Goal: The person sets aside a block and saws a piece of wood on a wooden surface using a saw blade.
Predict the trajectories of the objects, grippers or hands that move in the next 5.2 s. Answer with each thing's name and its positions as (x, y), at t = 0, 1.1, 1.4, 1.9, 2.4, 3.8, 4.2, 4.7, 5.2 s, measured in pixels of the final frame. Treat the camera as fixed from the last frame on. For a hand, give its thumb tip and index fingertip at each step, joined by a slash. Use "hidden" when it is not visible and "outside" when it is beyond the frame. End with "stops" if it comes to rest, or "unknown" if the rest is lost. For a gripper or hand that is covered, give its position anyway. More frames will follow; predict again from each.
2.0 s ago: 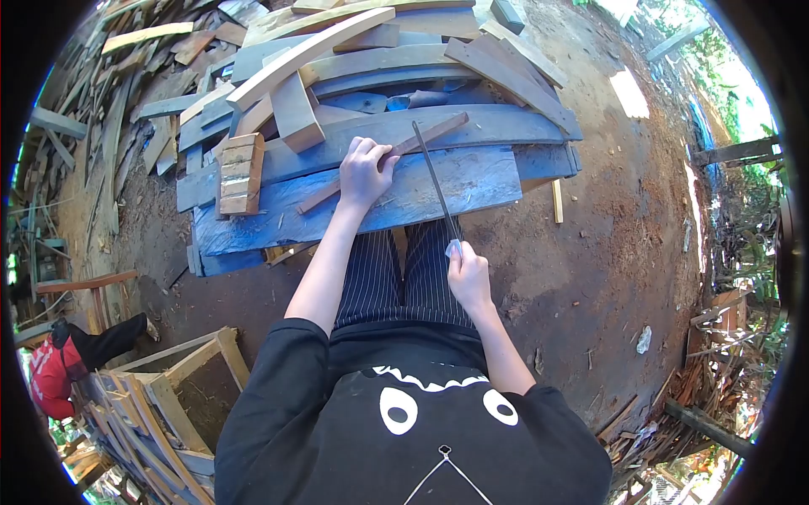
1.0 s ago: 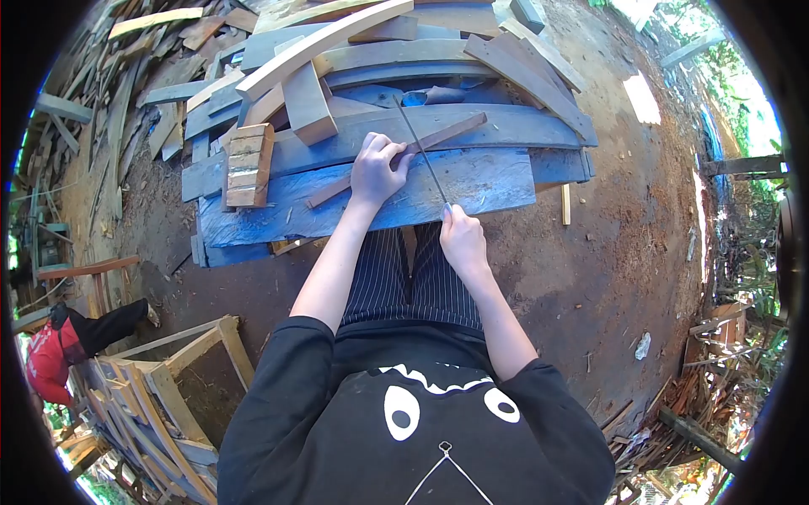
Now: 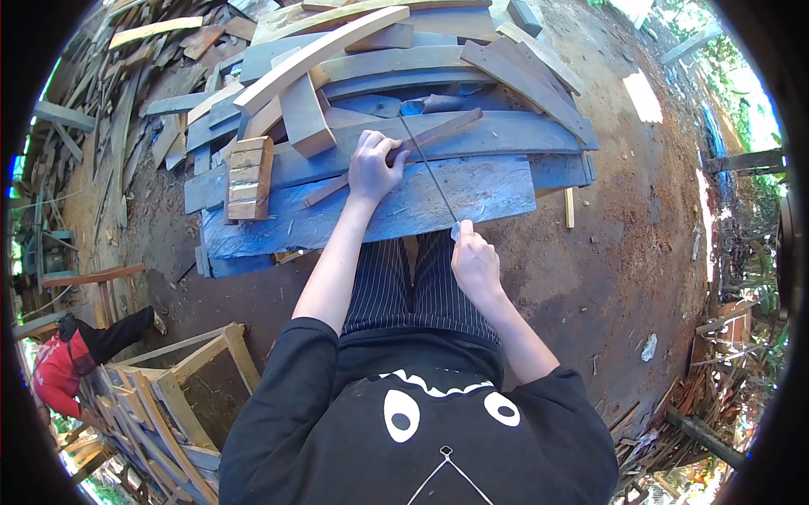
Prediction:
thin metal saw blade: (431, 174) (414, 141) (412, 136) (408, 132) (405, 127) (418, 149) (430, 168) stops
right hand: (460, 236)/(464, 233) (451, 208)/(454, 206) (444, 198)/(448, 195) (442, 198)/(446, 194) (439, 190)/(442, 187) (446, 207)/(449, 205) (458, 228)/(460, 223) (453, 221)/(455, 217) (449, 220)/(454, 217)

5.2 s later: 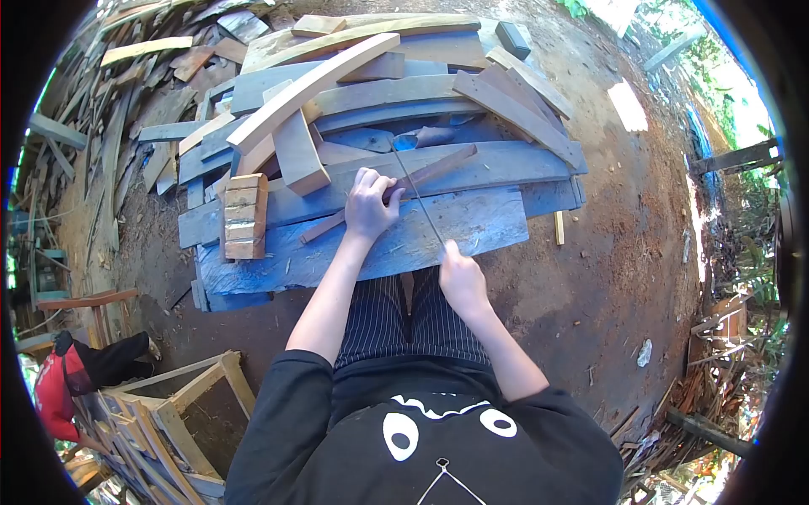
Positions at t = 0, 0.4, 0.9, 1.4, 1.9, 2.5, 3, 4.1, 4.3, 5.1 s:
thin metal saw blade: (421, 202) (407, 170) (424, 208) (419, 196) (409, 175) (408, 173) (414, 184) (426, 209) (433, 217) (409, 174)
right hand: (445, 255)/(449, 252) (432, 235)/(436, 230) (448, 273)/(453, 266) (443, 253)/(446, 246) (436, 237)/(439, 230) (437, 238)/(441, 231) (442, 250)/(445, 244) (453, 276)/(457, 275) (460, 284)/(465, 284) (439, 240)/(441, 233)

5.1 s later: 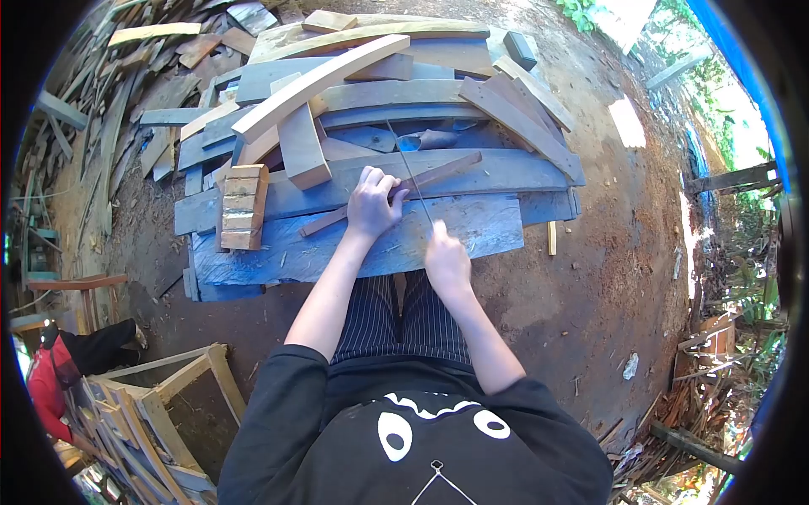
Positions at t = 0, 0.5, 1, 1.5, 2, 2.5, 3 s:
thin metal saw blade: (411, 175) (418, 190) (422, 202) (425, 207) (424, 206) (420, 194) (418, 187)
right hand: (436, 242)/(439, 236) (439, 250)/(442, 247) (441, 257)/(445, 255) (445, 266)/(448, 263) (442, 262)/(446, 258) (440, 251)/(443, 246) (438, 246)/(442, 243)

